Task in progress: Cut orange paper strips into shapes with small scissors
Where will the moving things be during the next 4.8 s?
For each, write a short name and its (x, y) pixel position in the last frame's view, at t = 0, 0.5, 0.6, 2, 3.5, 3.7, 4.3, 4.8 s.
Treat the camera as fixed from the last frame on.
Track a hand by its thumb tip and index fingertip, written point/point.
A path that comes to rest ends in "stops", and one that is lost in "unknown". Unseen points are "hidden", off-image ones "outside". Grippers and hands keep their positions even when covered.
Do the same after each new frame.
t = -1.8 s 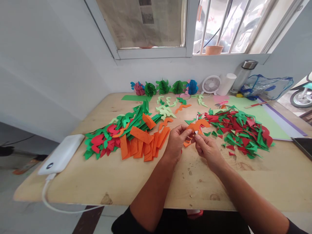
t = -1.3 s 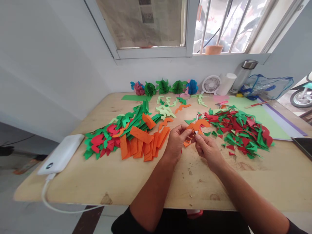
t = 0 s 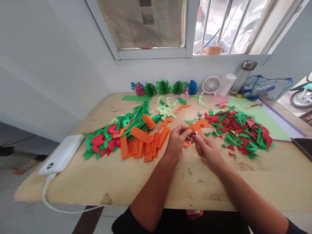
right hand: (195, 134)/(193, 143) (195, 134)/(194, 144) (195, 134)/(193, 144) (197, 134)/(199, 145) stops

